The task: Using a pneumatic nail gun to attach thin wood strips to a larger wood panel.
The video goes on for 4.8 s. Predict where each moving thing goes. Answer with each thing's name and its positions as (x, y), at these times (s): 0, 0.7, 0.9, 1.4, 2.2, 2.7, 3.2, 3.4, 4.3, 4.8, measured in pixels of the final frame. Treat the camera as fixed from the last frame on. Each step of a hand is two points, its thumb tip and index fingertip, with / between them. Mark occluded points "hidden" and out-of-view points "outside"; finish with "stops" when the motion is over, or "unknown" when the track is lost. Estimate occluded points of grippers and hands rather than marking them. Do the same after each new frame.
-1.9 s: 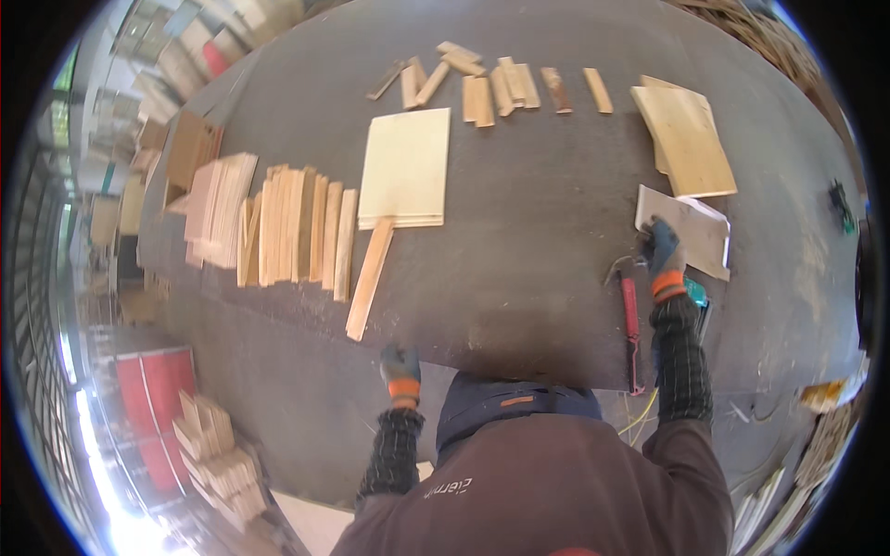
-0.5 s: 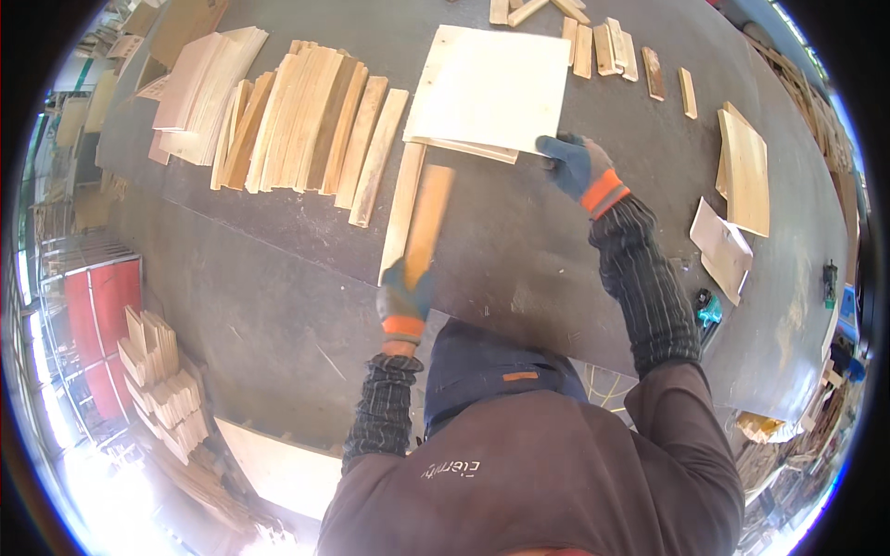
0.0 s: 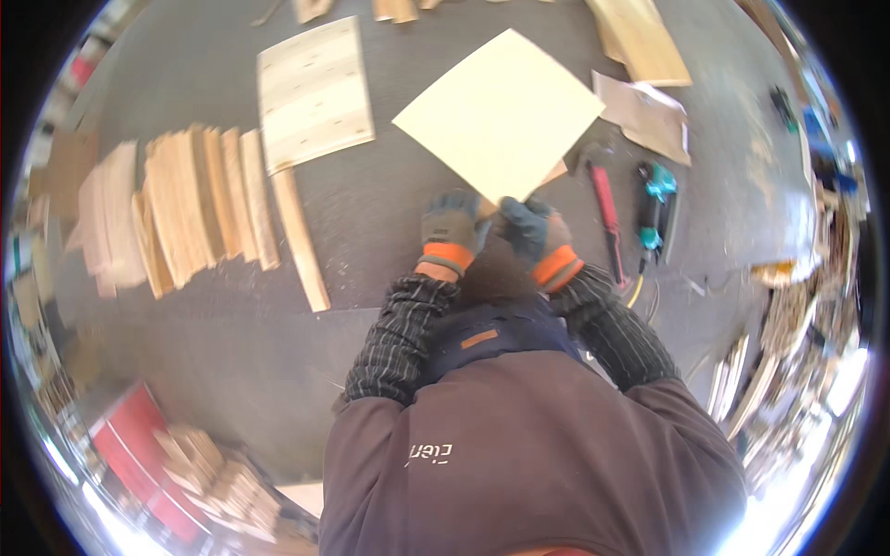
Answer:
pale plywood panel: (501, 117) (491, 144) (497, 142) (489, 140) (495, 144) (491, 145) (490, 143) (501, 138) stops
long wood strip: (526, 190) (502, 205) (507, 198) (505, 196) hidden hidden hidden hidden hidden hidden
red-handled claw hammer: (604, 197) (604, 194) (623, 191) stops
left hand: (483, 223)/(474, 197) (458, 239)/(434, 200) (450, 226)/(433, 192) (445, 219)/(424, 194) (439, 217)/(435, 200) (438, 217)/(436, 201) (439, 222)/(432, 204) (493, 210)/(485, 179) (539, 197)/(540, 173) (540, 197)/(543, 173)
right hand: (508, 199)/(504, 194) (587, 185)/(600, 165) (595, 179)/(609, 156) (567, 180)/(573, 158) (576, 196)/(570, 179) (572, 188)/(567, 179) (572, 182)/(566, 186) (577, 184)/(571, 188) (636, 210)/(667, 197) (646, 232)/(640, 220)

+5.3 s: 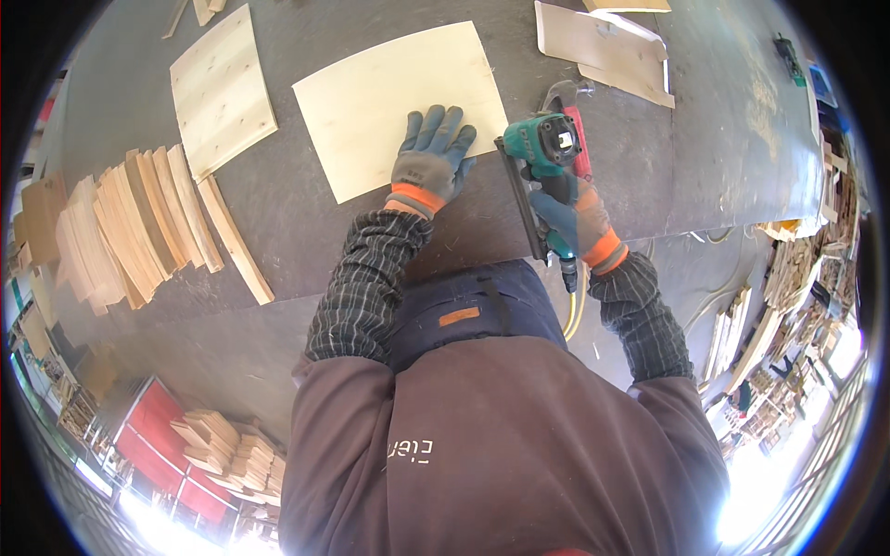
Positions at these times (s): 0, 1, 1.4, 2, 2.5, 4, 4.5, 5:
pale plywood panel: (400, 108) (386, 117) (386, 116) (386, 117) (390, 119) (407, 140) stops
short wood strip: outside outside outside outside outside outside outside (296, 68)
teal pneumatic nail gun: (545, 178) (472, 201) (399, 206) (412, 198) (480, 187) (625, 153) (623, 174) (628, 172)
left hand: (473, 158)/(472, 130) (354, 199)/(345, 178) (356, 197)/(350, 182) (356, 198)/(347, 184) (353, 201)/(348, 188) (350, 233)/(344, 219) outside (308, 104)/(302, 106)
right hand: (537, 201)/(532, 183) (472, 229)/(464, 212) (401, 232)/(405, 222) (415, 223)/(416, 214) (482, 209)/(479, 196) (627, 175)/(630, 176) (617, 193)/(621, 185) (616, 178)/(632, 166)

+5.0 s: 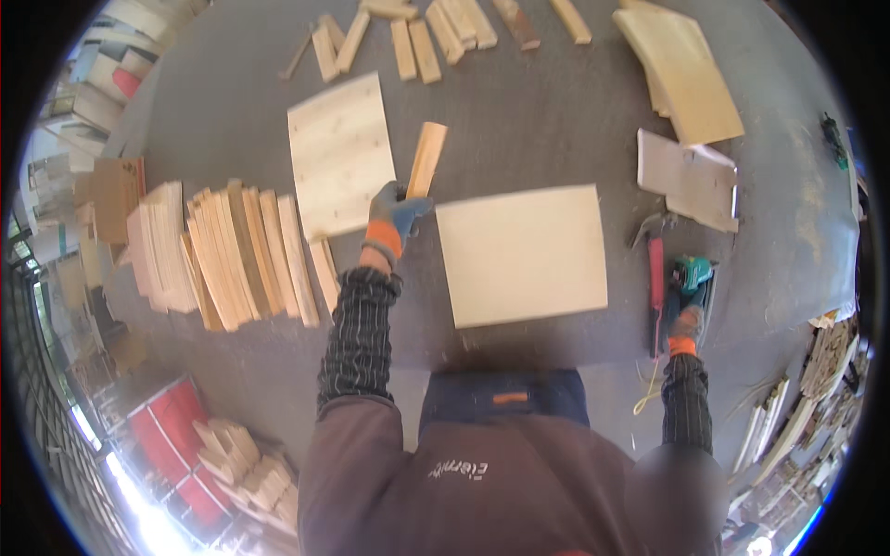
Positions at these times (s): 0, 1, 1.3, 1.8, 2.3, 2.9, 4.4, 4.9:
short wood strip: (426, 161) (449, 274) (450, 275) (459, 279) (455, 282) (457, 286) stops
teal pneumatic nail gun: (690, 286) (583, 320) (583, 323) (595, 326) (598, 323) (599, 324) (531, 347) (530, 345)
left hand: (433, 199)/(424, 197) (447, 288)/(468, 279) (452, 284)/(472, 278) (461, 290)/(484, 284) (462, 296)/(487, 286) (468, 302)/(493, 293) (475, 304)/(501, 293) (472, 303)/(501, 292)
right hand: (680, 293)/(695, 281) (573, 338)/(573, 327) (576, 338)/(576, 332) (587, 342)/(587, 340) (590, 342)/(588, 338) (591, 344)/(589, 343) (534, 360)/(520, 359) (533, 360)/(520, 358)

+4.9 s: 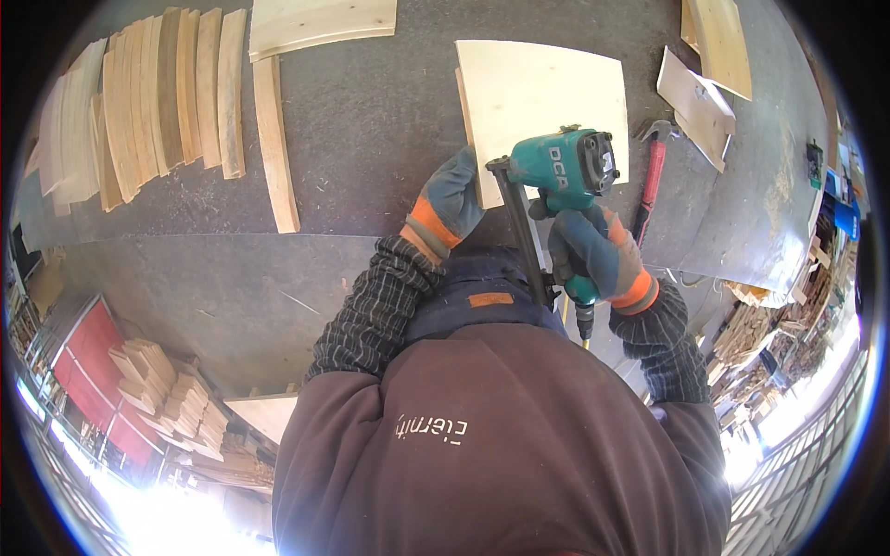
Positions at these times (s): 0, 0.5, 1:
teal pneumatic nail gun: (562, 199) (580, 161) (539, 104)
left hand: (466, 147)/(500, 143) (472, 136)/(504, 132) (486, 143)/(476, 132)
right hand: (568, 216)/(541, 215) (584, 176)/(560, 175) (539, 104)/(535, 132)

